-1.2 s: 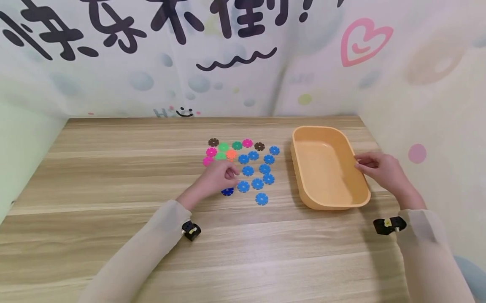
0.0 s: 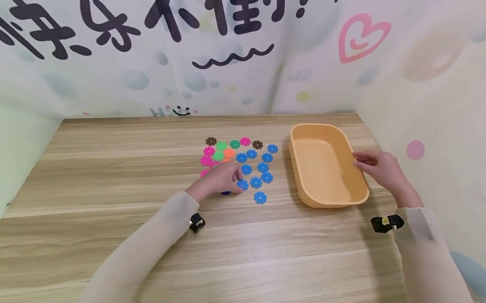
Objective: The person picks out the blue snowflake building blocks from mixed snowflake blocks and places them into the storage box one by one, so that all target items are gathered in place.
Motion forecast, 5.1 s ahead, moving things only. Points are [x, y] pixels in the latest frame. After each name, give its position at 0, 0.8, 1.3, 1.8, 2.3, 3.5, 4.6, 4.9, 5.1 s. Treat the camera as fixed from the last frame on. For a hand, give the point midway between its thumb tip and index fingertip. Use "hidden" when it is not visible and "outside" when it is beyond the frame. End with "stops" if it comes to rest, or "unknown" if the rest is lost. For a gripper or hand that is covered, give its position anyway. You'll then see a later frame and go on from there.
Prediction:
blue snowflake block: [242, 185] [244, 185] [247, 184] [257, 177] [283, 165] [323, 181] [311, 190] stops
left hand: [242, 186] [244, 185] [246, 180] [255, 171] [284, 159] [323, 174] [312, 183] stops

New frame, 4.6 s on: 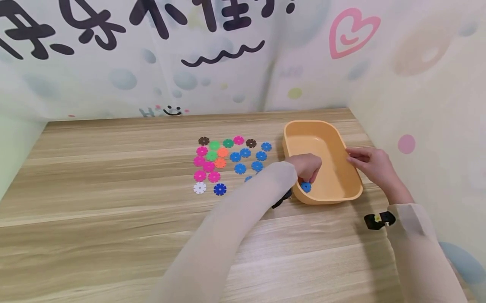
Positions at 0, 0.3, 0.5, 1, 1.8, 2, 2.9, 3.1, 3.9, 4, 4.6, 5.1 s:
blue snowflake block: [255, 197] [255, 197] [255, 197] [255, 197] [255, 197] [255, 197] [255, 197] [256, 197] [257, 199] [258, 199] [267, 186] [294, 167]
left hand: [307, 180] [307, 181] [307, 181] [315, 176] [285, 176] [271, 183] [256, 197] [256, 197] [258, 198] [259, 198] [267, 181] [294, 162]

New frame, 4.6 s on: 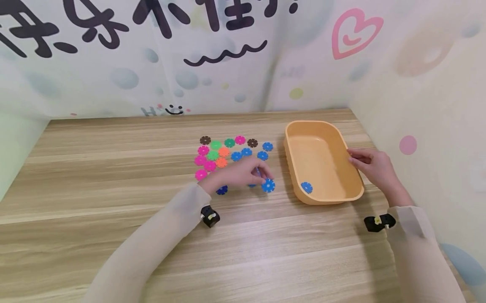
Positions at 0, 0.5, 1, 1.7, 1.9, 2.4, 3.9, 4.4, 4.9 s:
blue snowflake block: [268, 185] [295, 167] [313, 162] [312, 167] [309, 169] [303, 174] stops
left hand: [268, 181] [295, 162] [313, 158] [312, 161] [309, 164] [302, 167] [307, 165] [311, 154] [284, 159]

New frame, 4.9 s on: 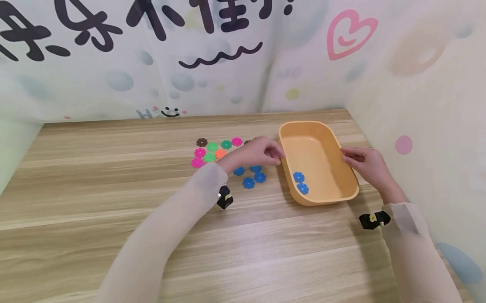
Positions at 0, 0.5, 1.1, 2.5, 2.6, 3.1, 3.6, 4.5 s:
blue snowflake block: [248, 183] [248, 183] [249, 183] [252, 181] [252, 181] [262, 167] [289, 160] [302, 162]
left hand: [281, 160] [255, 179] [249, 183] [251, 181] [251, 179] [262, 163] [290, 156] [302, 157]

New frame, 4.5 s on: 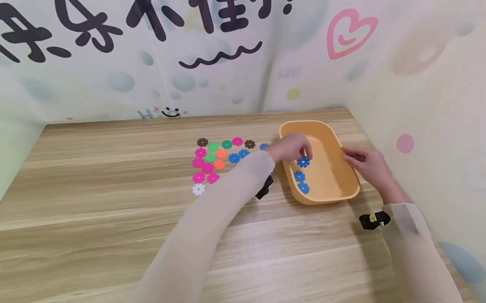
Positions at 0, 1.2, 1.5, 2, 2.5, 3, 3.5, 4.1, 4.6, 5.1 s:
left hand: [302, 156] [300, 161] [300, 160] [301, 158] [304, 150] [279, 159] [261, 175] [261, 176] [261, 176] [265, 170]

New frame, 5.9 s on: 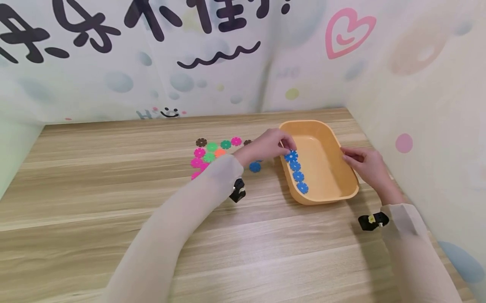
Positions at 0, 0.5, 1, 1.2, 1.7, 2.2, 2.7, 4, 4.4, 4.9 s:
left hand: [291, 151] [301, 149] [297, 147] [296, 149] [296, 150] [294, 149] [301, 138] [238, 169] stops

